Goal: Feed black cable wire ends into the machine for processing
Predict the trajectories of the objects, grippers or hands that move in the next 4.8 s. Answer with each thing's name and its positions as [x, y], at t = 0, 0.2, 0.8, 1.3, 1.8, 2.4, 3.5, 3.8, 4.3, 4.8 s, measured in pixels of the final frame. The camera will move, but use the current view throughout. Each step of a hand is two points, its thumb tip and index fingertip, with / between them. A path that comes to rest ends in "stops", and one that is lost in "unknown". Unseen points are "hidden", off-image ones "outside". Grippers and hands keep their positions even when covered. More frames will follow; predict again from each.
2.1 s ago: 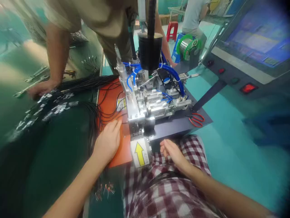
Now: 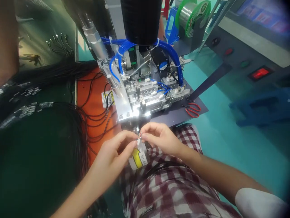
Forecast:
black cable with stripped wire ends: [137, 139] [138, 143] [139, 135] [135, 139] [136, 140] [136, 141] [137, 148] [137, 142] [135, 140] [134, 140]
left hand: [137, 143]/[137, 142] [139, 145]/[137, 149] [136, 141]/[138, 137] [136, 141]/[137, 137] [135, 143]/[132, 146] [137, 140]/[133, 147] [139, 149]/[134, 155] [138, 143]/[133, 149] [138, 140]/[133, 145] [138, 142]/[134, 144]
right hand: [139, 136]/[141, 137] [139, 140]/[138, 142] [145, 135]/[142, 134] [143, 138]/[137, 140] [136, 143]/[142, 146] [136, 145]/[140, 147] [138, 143]/[140, 146] [137, 136]/[138, 139] [135, 138]/[139, 141] [141, 137]/[140, 145]

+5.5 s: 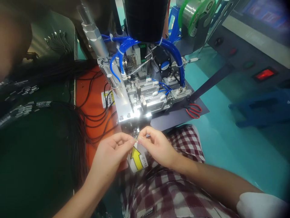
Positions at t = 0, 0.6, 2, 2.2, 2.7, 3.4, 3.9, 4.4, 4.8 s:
black cable with stripped wire ends: [135, 140] [135, 140] [137, 138] [137, 134] [137, 131] stops
left hand: [136, 138]/[132, 146] [137, 144]/[134, 147] [137, 140]/[134, 139] [133, 137]/[136, 137] [130, 137]/[136, 133] stops
right hand: [138, 138]/[142, 142] [137, 136]/[143, 143] [138, 133]/[144, 139] [138, 130]/[144, 135] [139, 127]/[144, 132] [139, 126]/[143, 132] [140, 128]/[143, 133] stops

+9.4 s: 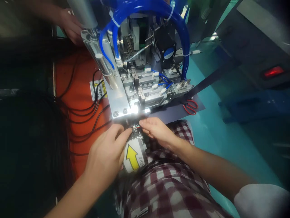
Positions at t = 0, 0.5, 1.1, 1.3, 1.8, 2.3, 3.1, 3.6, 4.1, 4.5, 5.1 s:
black cable with stripped wire ends: [133, 129] [130, 130] [130, 130] [132, 130] [112, 141] [107, 136] [83, 136] stops
black cable with stripped wire ends: hidden hidden hidden hidden hidden hidden hidden [75, 187] [75, 180] [79, 179] [135, 137]
left hand: [123, 137]/[129, 130] [115, 136]/[125, 132] [117, 136]/[127, 132] [116, 135]/[127, 132] [92, 149]/[103, 143] [88, 153]/[103, 133] [71, 157]/[89, 149] [45, 194]/[68, 187] unknown
right hand: [137, 121]/[145, 130] [136, 122]/[141, 130] [139, 119]/[140, 130] [136, 123]/[141, 130] [137, 122]/[141, 130] [169, 131]/[167, 139] outside outside/[95, 192] outside/[96, 205] [102, 205]/outside [146, 127]/[140, 137]

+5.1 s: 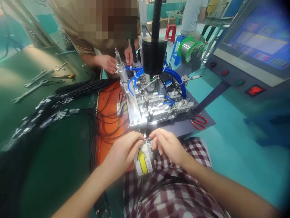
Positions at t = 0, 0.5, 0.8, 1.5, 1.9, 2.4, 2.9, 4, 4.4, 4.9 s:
black cable with stripped wire ends: [145, 140] [143, 146] [121, 146] [126, 145] [142, 142] [143, 139] [140, 140] [139, 144] [139, 145] [141, 143]
left hand: [142, 142]/[145, 143] [135, 143]/[138, 144] [87, 111]/[86, 108] [104, 117]/[108, 114] [142, 145]/[143, 147] [141, 144]/[142, 147] [140, 145]/[140, 147] [138, 142]/[137, 143] [140, 140]/[137, 143] [143, 139]/[139, 148]
right hand: [153, 133]/[149, 141] [147, 145]/[148, 149] [148, 147]/[149, 152] [147, 146]/[147, 149] [147, 142]/[148, 144] [151, 137]/[148, 136] [146, 138]/[143, 141] [143, 143]/[145, 148] [144, 144]/[145, 149] [146, 145]/[147, 150]

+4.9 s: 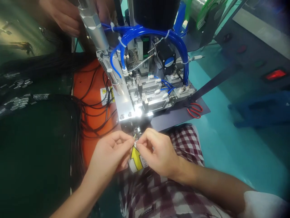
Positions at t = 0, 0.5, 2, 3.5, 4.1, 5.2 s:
left hand: [137, 137]/[132, 148] [134, 140]/[129, 143] [133, 140]/[129, 146] [134, 140]/[130, 144] [137, 147]/[131, 146] [133, 142]/[128, 147]
right hand: [141, 144]/[143, 150] [136, 140]/[139, 145] [136, 139]/[135, 141] [138, 142]/[137, 144] [137, 144]/[142, 148] [136, 140]/[138, 146]

